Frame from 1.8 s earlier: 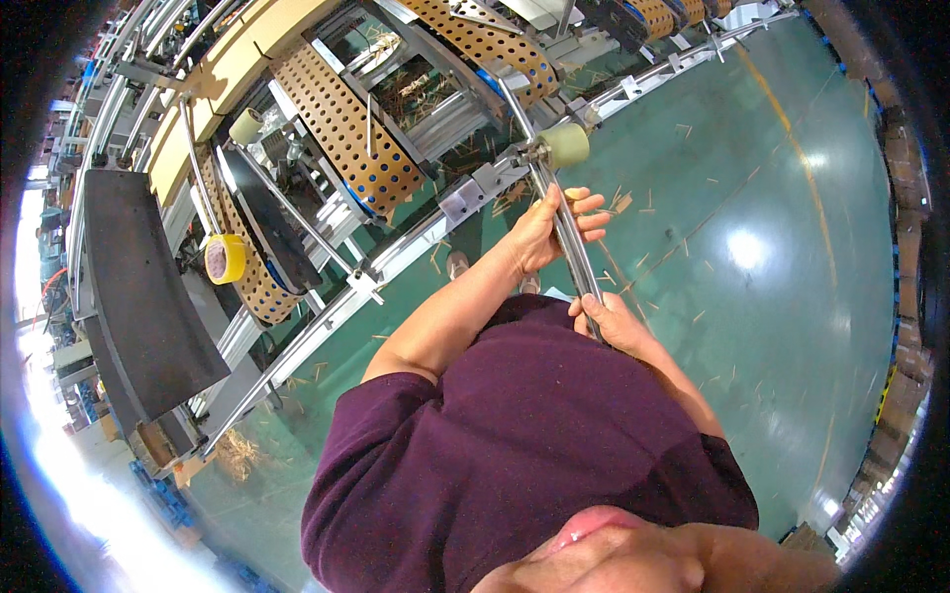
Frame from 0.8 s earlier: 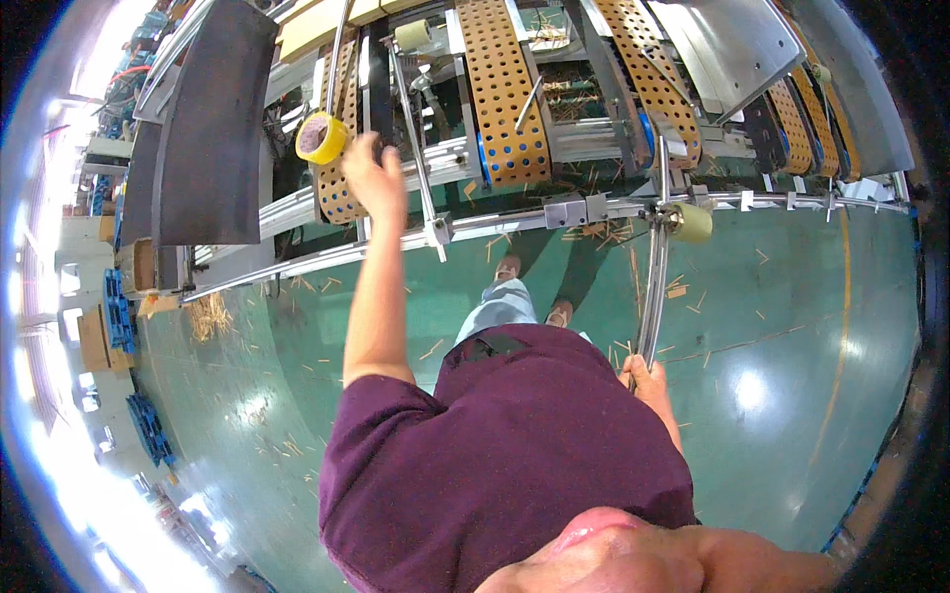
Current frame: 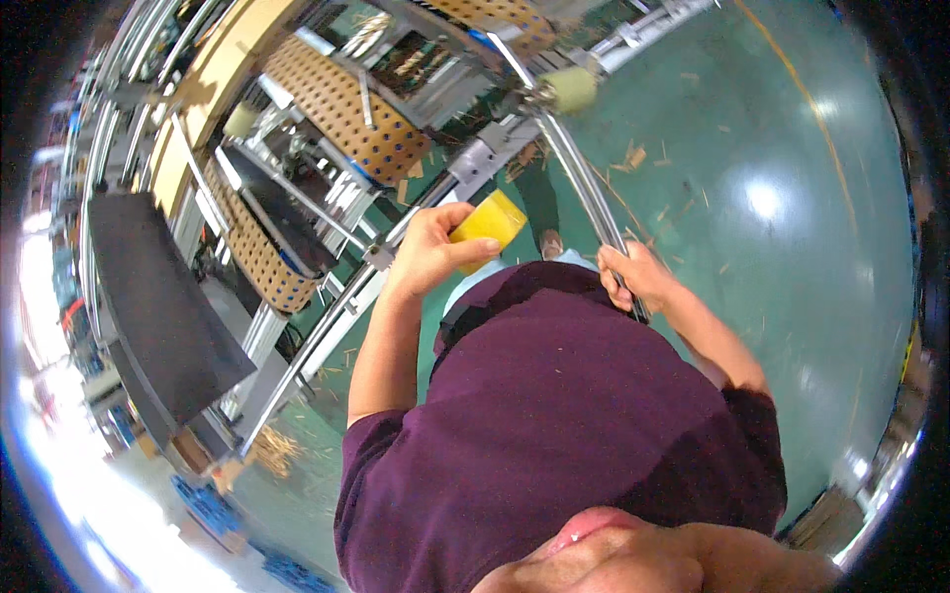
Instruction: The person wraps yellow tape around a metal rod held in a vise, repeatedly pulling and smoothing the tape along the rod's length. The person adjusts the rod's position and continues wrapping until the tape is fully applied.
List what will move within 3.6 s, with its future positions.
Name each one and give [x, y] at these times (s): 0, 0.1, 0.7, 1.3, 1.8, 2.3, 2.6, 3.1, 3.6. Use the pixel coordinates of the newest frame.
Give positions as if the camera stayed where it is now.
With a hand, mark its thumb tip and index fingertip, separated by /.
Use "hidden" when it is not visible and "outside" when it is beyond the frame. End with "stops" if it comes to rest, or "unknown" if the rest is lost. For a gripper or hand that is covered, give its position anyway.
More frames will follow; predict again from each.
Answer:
yellow tape roll: [488, 224] [525, 233] [584, 239] [583, 240] [586, 241] [592, 228] [617, 212] [641, 206] [637, 206]
left hand: [496, 246]/[489, 235] [527, 256]/[513, 244] [587, 262]/[564, 245] [585, 261]/[564, 246] [589, 265]/[567, 251] [585, 257]/[573, 240] [594, 251]/[595, 213] [616, 229]/[621, 214] [616, 225]/[623, 211]

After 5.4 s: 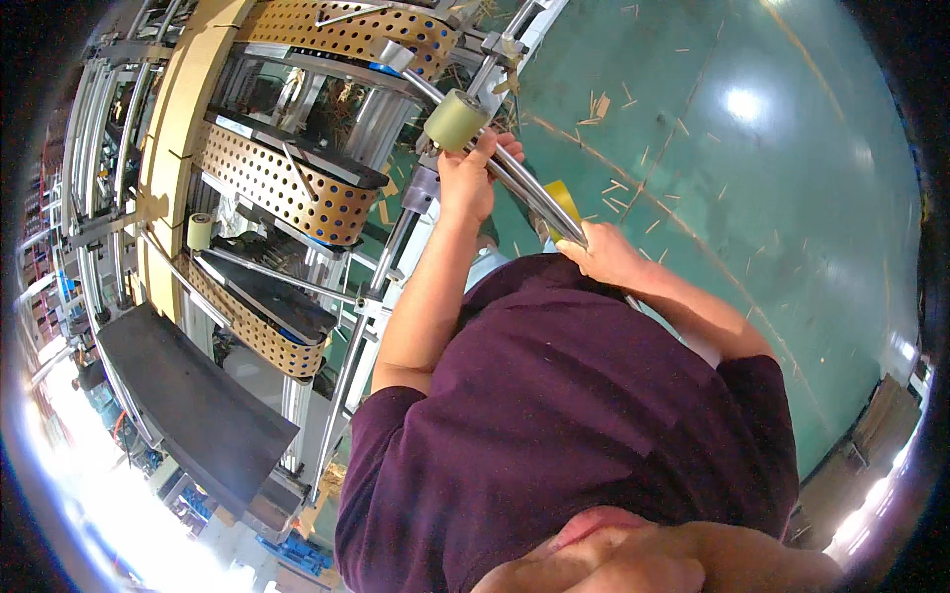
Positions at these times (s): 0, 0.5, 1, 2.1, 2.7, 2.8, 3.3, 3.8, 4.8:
yellow tape roll: [560, 205] [562, 212] [574, 226] [571, 237] [565, 228] [567, 230] [570, 230] [567, 228] [577, 259]
metal rod bundle with green roller: [514, 175] [520, 177] [526, 198] [527, 203] [523, 206] [524, 208] [532, 200] [528, 203] [547, 226]
left hand: [494, 133]/[490, 129] [489, 138]/[493, 133] [496, 164]/[496, 155] [500, 161]/[499, 159] [495, 165]/[496, 163] [495, 165]/[496, 162] [506, 158]/[506, 155] [504, 160]/[503, 153] [520, 190]/[520, 193]
right hand: [561, 247]/[583, 246] [560, 247]/[574, 253] [578, 267]/[595, 264] [574, 284]/[593, 275] [567, 279]/[580, 271] [568, 280]/[581, 271] [570, 277]/[586, 268] [567, 279]/[581, 275] [584, 278]/[595, 282]

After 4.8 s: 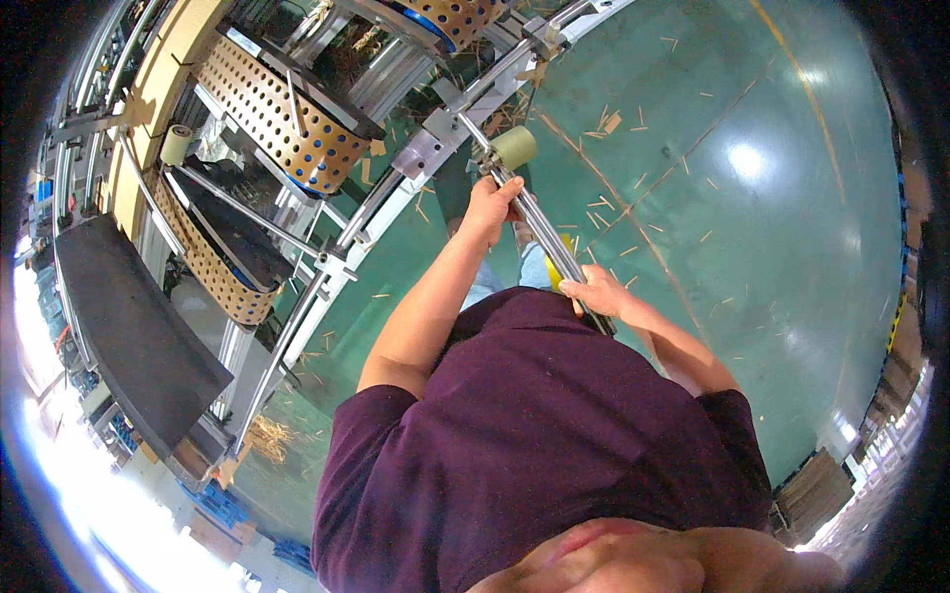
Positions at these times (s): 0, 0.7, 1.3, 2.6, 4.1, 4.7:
yellow tape roll: [558, 264] [542, 270] [564, 261] [537, 260] [596, 261] [533, 299]
metal rod bundle with green roller: [536, 222] [542, 229] [554, 240] [542, 256] [545, 254] [551, 253]
left hand: [518, 179]/[517, 182] [526, 183]/[523, 186] [519, 218]/[522, 213] [559, 261]/[530, 248] [585, 218]/[588, 229] [539, 283]/[536, 277]
right hand: [562, 284]/[570, 290] [560, 283]/[569, 292] [566, 278]/[574, 287] [546, 283]/[551, 295] [553, 283]/[542, 274] [553, 283]/[561, 292]

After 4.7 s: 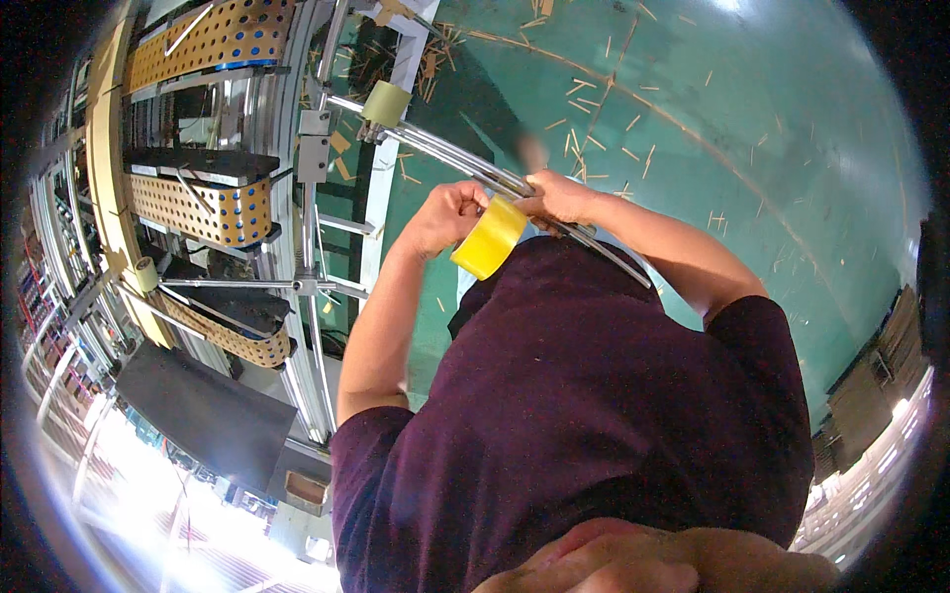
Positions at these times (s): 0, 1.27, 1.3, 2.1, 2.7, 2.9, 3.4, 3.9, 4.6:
yellow tape roll: [490, 237] [486, 263] [484, 262] [483, 245] [505, 188] [521, 164] [502, 163] [506, 165] [492, 141]
left hand: [489, 218]/[482, 213] [480, 244]/[509, 233] [481, 235]/[507, 230] [512, 209]/[510, 201] [511, 195]/[521, 181] [513, 188]/[521, 160] [479, 198]/[459, 167] [490, 171]/[505, 160] [499, 195]/[492, 191]
right hand: [510, 209]/[528, 212] [518, 214]/[530, 207] [518, 214]/[530, 208] [516, 224]/[528, 216] [508, 193]/[518, 222] [507, 194]/[516, 222] [505, 197]/[505, 205] stops

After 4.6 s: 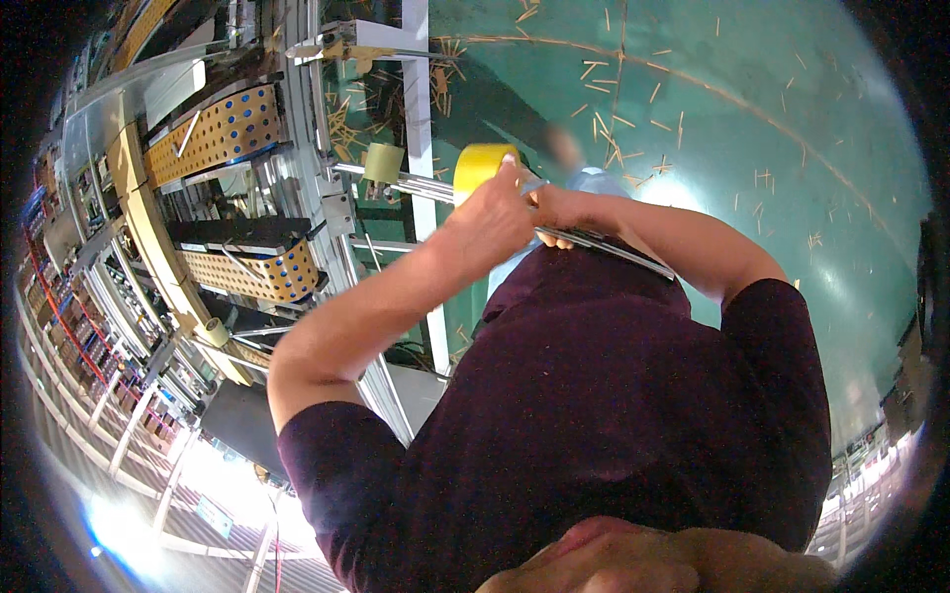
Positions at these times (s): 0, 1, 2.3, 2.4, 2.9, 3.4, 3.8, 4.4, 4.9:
yellow tape roll: [484, 172] [509, 190] [536, 137] [538, 135] [531, 186] [519, 262] [513, 237] [518, 196] [510, 173]
left hand: [501, 223]/[495, 220] [526, 214]/[528, 196] [512, 157]/[511, 161] [512, 160]/[510, 163] [499, 216]/[507, 208] [493, 235]/[497, 230] [498, 223]/[500, 218] [511, 202]/[509, 193] [498, 212]/[473, 191]
right hand: [512, 225]/[523, 226] [512, 207]/[535, 223] [507, 213]/[530, 231] [509, 211]/[532, 229] [526, 205]/[533, 214] [517, 208]/[542, 221] [517, 205]/[541, 217] [516, 201]/[546, 215] [516, 206]/[527, 224]

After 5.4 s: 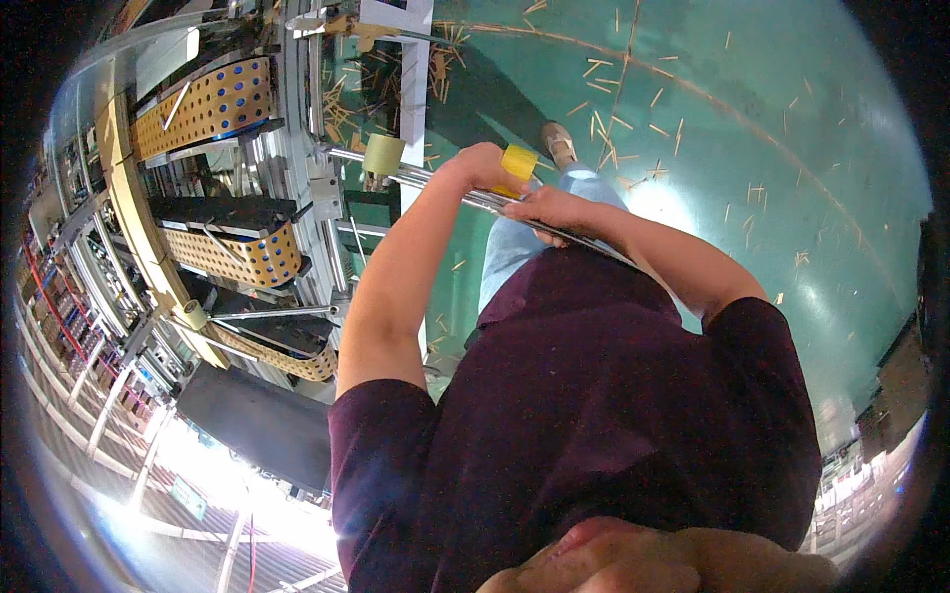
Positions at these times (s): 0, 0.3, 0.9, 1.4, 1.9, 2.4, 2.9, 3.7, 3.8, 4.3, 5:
yellow tape roll: [517, 166] [488, 158] [463, 242] [507, 145] [498, 117] [512, 179] [511, 159] [536, 147] [533, 148] [525, 188] [493, 225]
metal rod bundle with green roller: [491, 202] [491, 199] [492, 187] [494, 183] [495, 180] [493, 181] [491, 189] [491, 189] [490, 189] [491, 176] [493, 178]
left hand: [523, 187]/[502, 175] [481, 184]/[489, 168] [451, 277]/[450, 243] [503, 170]/[498, 147] [486, 139]/[476, 134] [467, 192]/[463, 198] [507, 151]/[488, 166] [503, 159]/[497, 122] [501, 172]/[495, 123] [489, 201]/[496, 189] [481, 226]/[479, 223]
right hand: [506, 208]/[528, 226] [507, 202]/[515, 213] [516, 195]/[534, 214] [510, 188]/[536, 213] [511, 189]/[519, 196] [507, 190]/[506, 193] [503, 196]/[503, 197] [500, 194]/[511, 206] [502, 192]/[514, 204] [516, 193]/[506, 184] [503, 178]/[524, 197]

